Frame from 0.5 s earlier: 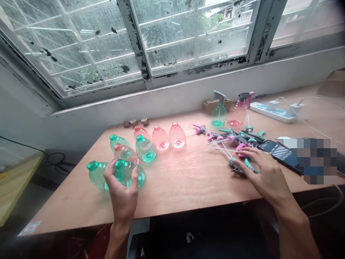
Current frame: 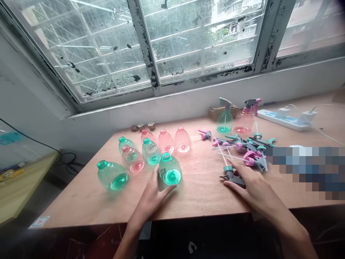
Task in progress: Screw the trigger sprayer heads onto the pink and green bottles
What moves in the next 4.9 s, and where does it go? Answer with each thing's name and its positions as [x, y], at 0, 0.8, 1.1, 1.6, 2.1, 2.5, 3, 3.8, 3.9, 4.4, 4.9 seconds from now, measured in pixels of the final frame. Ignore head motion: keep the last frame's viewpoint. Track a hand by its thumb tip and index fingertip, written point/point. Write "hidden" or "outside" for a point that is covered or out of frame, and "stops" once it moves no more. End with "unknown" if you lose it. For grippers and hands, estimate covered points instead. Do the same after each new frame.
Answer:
green translucent bottle: [170, 170] [179, 175] [182, 176] [197, 185] stops
gray and teal trigger sprayer head: [233, 178] [245, 184] [236, 183] [233, 187] stops
left hand: [173, 183]/[163, 164] [175, 188]/[164, 166] [173, 190]/[166, 166] [193, 200]/[183, 172] [189, 197]/[178, 171] [190, 199]/[177, 169] [189, 200]/[175, 167] [190, 202]/[177, 170] [190, 203]/[176, 169] [190, 203]/[176, 169] [189, 205]/[173, 168]
right hand: [226, 178]/[227, 160] [251, 173]/[234, 169] [236, 169]/[223, 170] [228, 175]/[220, 175] [216, 190]/[218, 184] [216, 186]/[217, 179] [215, 187]/[217, 181] [215, 187]/[216, 180] [216, 186]/[216, 179] [217, 191]/[215, 183] [216, 189]/[215, 183]

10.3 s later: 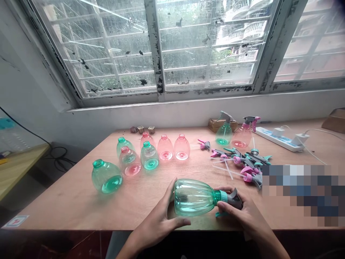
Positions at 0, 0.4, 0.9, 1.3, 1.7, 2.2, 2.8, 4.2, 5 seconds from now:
left hand: [189, 222]/[174, 176] [186, 220]/[172, 174] [190, 225]/[180, 180] [189, 229]/[172, 176] [188, 220]/[174, 175] [190, 230]/[174, 177] [187, 224]/[175, 177] stops

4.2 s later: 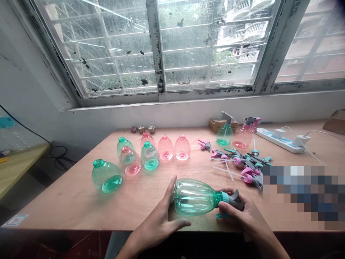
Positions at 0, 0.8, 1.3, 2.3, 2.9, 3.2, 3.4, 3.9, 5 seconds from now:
left hand: [188, 224]/[174, 175] [189, 223]/[172, 176] [189, 226]/[172, 175] [185, 216]/[173, 175] [186, 221]/[174, 175] stops

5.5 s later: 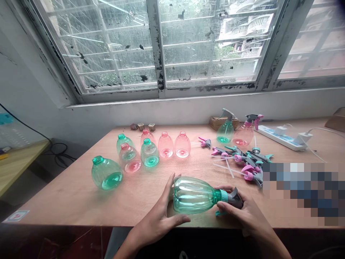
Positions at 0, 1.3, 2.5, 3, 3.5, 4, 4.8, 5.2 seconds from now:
green translucent bottle: [194, 195] [195, 196] [195, 193] [195, 192] [196, 192] [195, 191] [196, 190] [196, 186]
left hand: [188, 219]/[174, 173] [188, 220]/[179, 177] [185, 211]/[176, 174] [186, 213]/[175, 173] [185, 212]/[175, 174] [185, 210]/[176, 173] [181, 204]/[175, 173] [182, 205]/[177, 175]

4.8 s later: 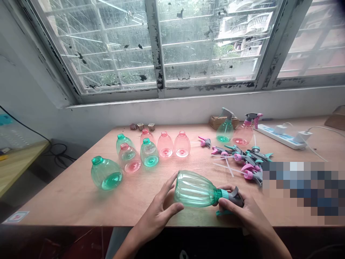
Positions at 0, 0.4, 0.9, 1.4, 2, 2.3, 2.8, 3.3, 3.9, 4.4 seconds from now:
green translucent bottle: [196, 189] [196, 186] [197, 184] [196, 187] [196, 187] [196, 187] [195, 194] [195, 198] [195, 201] [192, 196]
left hand: [181, 203]/[175, 172] [182, 204]/[177, 174] [178, 197]/[180, 181] [179, 202]/[174, 173] [177, 198]/[176, 175] [182, 201]/[179, 174] [188, 214]/[180, 176] [186, 216]/[177, 176] [183, 222]/[176, 178] [183, 207]/[178, 178]
right hand: [218, 197]/[217, 195] [218, 195]/[216, 194] [219, 190]/[218, 201] [220, 189]/[219, 205] [220, 190]/[219, 206] [221, 191]/[218, 205] [221, 194]/[218, 208] [220, 197]/[217, 208] [222, 198]/[218, 209] [225, 189]/[216, 190]

